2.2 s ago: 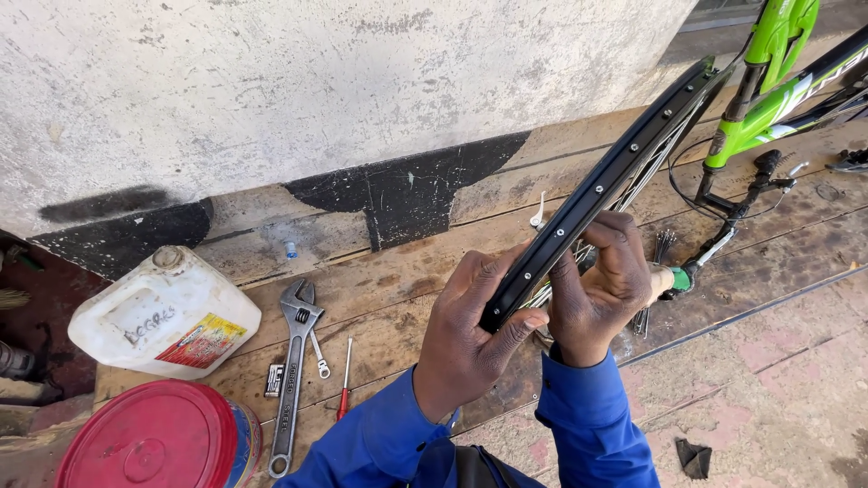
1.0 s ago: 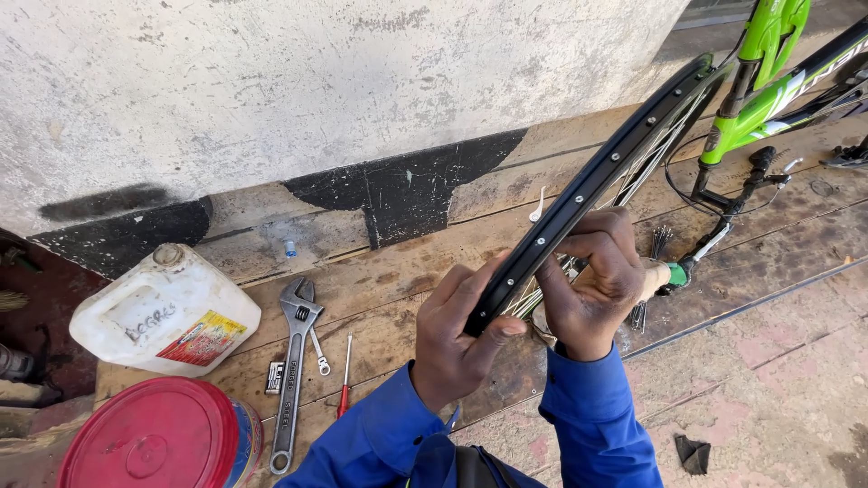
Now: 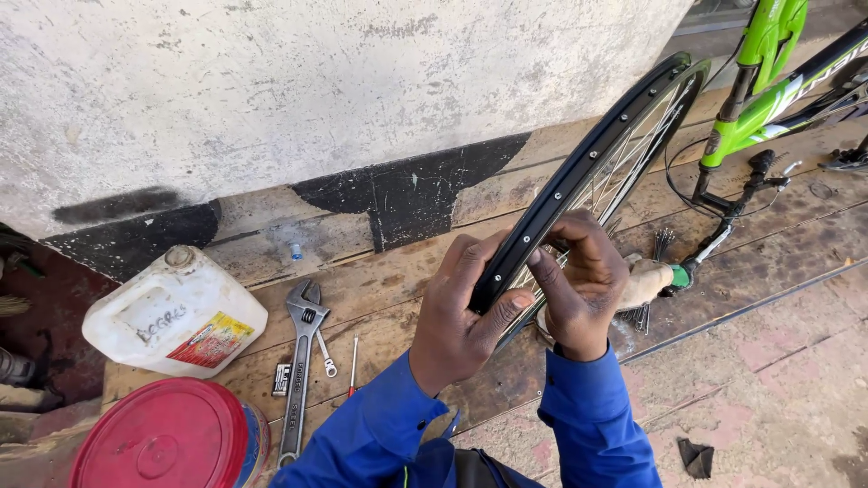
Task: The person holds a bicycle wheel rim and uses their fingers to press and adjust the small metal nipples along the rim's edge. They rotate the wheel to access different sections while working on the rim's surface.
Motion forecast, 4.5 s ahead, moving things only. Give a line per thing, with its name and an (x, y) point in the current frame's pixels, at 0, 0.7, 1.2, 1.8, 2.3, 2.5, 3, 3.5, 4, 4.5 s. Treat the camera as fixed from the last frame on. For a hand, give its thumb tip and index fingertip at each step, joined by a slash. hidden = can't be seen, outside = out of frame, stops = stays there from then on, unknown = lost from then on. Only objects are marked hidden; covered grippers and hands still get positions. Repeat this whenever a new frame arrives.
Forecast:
black spoked bicycle wheel: (597, 194) (598, 192) (598, 193) (592, 196) (593, 200) (591, 199) (584, 198) (584, 200) (572, 210) (598, 209)
left hand: (526, 290)/(509, 230) (535, 302)/(516, 236) (536, 302)/(516, 237) (528, 307)/(509, 242) (530, 309)/(508, 243) (529, 311)/(508, 244) (525, 313)/(502, 245) (530, 323)/(505, 241) (508, 296)/(487, 228) (525, 312)/(500, 244)
right hand: (530, 242)/(541, 232) (532, 254)/(545, 257) (535, 259)/(548, 260) (530, 259)/(542, 250) (525, 268)/(542, 257) (524, 263)/(535, 271) (522, 259)/(541, 267) (522, 262)/(534, 281) (535, 248)/(536, 234) (531, 257)/(526, 253)

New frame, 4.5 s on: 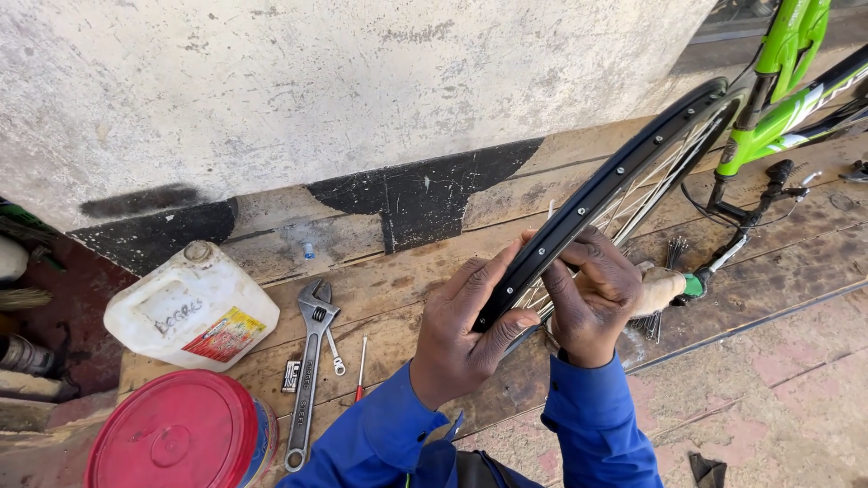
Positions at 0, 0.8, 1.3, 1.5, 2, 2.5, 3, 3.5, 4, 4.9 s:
black spoked bicycle wheel: (610, 210) (607, 213) (607, 208) (607, 207) (611, 212) (605, 212) (593, 209) (595, 202) (597, 201) (609, 201)
left hand: (535, 310)/(513, 243) (532, 308)/(512, 242) (539, 317)/(519, 244) (541, 316)/(520, 245) (547, 328)/(529, 254) (542, 323)/(522, 251) (528, 316)/(507, 247) (532, 316)/(510, 243) (539, 314)/(515, 242) (554, 317)/(529, 245)
right hand: (542, 256)/(538, 253) (547, 252)/(552, 248) (551, 254)/(550, 255) (549, 252)/(557, 263) (546, 254)/(565, 279) (550, 254)/(549, 262) (541, 262)/(549, 248) (543, 259)/(550, 255) (547, 253)/(552, 248) (550, 243)/(564, 268)

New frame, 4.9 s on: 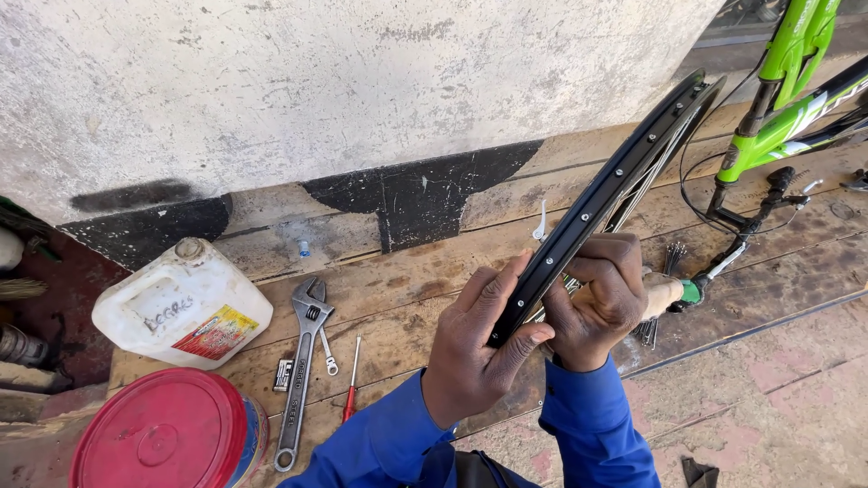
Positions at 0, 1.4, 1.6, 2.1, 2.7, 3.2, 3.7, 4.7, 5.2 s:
black spoked bicycle wheel: (606, 210) (615, 216) (618, 217) (612, 216) (612, 218) (591, 199) (606, 198) (626, 205) (645, 221)
left hand: (547, 327)/(523, 252) (555, 335)/(532, 261) (558, 339)/(537, 262) (553, 337)/(533, 260) (512, 332)/(489, 278) (533, 311)/(510, 239) (531, 305)/(516, 236) (551, 319)/(531, 248) (583, 346)/(558, 276)
right hand: (545, 250)/(559, 277) (565, 268)/(575, 293) (558, 262)/(582, 302) (559, 264)/(574, 291) (559, 252)/(567, 245) (530, 263)/(538, 270) (540, 265)/(542, 265) (553, 275)/(558, 269) (571, 295)/(588, 294)

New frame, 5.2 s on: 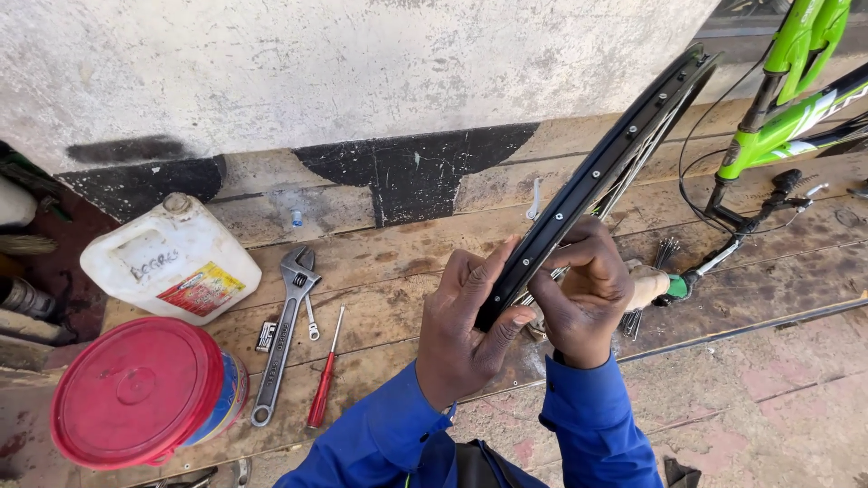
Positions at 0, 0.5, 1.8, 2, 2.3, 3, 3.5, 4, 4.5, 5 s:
black spoked bicycle wheel: (598, 190) (592, 190) (579, 177) (587, 180) (588, 183) (588, 185) (590, 187) (591, 187) (595, 194) (596, 193)
left hand: (527, 309)/(508, 240) (513, 314)/(494, 248) (506, 298)/(495, 230) (507, 302)/(498, 230) (508, 300)/(498, 233) (504, 301)/(494, 232) (504, 300)/(494, 233) (504, 303)/(495, 235) (513, 313)/(503, 245) (514, 314)/(504, 244)
right hand: (525, 263)/(543, 263) (513, 278)/(525, 264) (518, 257)/(518, 255) (513, 264)/(530, 289) (516, 259)/(513, 256) (513, 257)/(520, 265) (508, 258)/(519, 265) (515, 260)/(519, 265) (509, 263)/(530, 279) (530, 261)/(530, 283)

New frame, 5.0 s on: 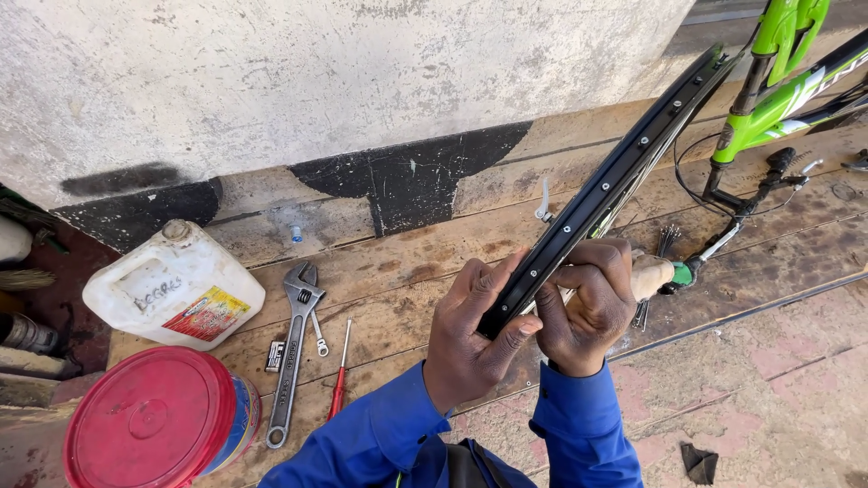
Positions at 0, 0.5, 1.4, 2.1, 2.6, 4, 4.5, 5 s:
black spoked bicycle wheel: (608, 192) (604, 192) (584, 177) (585, 172) (588, 184) (600, 178) (606, 181) (611, 183)
left hand: (534, 320)/(517, 250) (529, 322)/(511, 251) (513, 301)/(490, 236) (515, 299)/(492, 236) (514, 246)/(509, 246) (541, 318)/(520, 248) (530, 325)/(508, 242) (542, 324)/(515, 249)
right hand: (545, 265)/(547, 287) (538, 275)/(546, 279) (505, 264)/(513, 265) (509, 261)/(517, 264) (503, 264)/(514, 271) (528, 281)/(532, 278) (513, 277)/(527, 285) (522, 279)/(531, 285)

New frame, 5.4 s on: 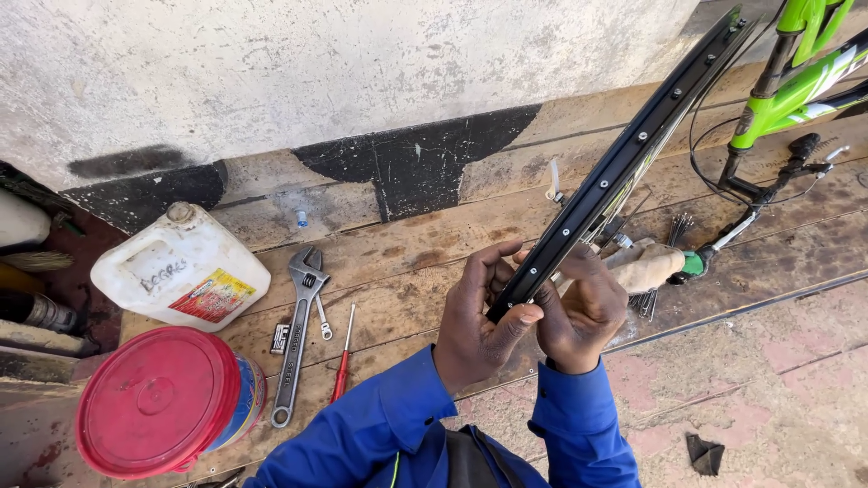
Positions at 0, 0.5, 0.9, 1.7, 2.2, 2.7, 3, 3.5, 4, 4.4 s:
black spoked bicycle wheel: (617, 168) (621, 165) (622, 167) (617, 190) (622, 205) (612, 209) (611, 211) (610, 213) (609, 215) (622, 210)
left hand: (540, 310)/(516, 240) (542, 305)/(520, 239) (537, 299)/(517, 238) (537, 274)/(545, 268) (547, 292)/(562, 310) (551, 300)/(588, 300) (555, 317)/(605, 308) (580, 320)/(615, 328) (600, 325)/(619, 324) (605, 304)/(609, 330)
right hand: (526, 266)/(536, 273) (524, 260)/(539, 276) (531, 271)/(545, 270) (565, 279)/(591, 268) (570, 310)/(596, 296) (580, 321)/(596, 305) (591, 331)/(605, 314) (608, 342)/(620, 325) (648, 344)/(649, 336) (649, 340)/(652, 341)

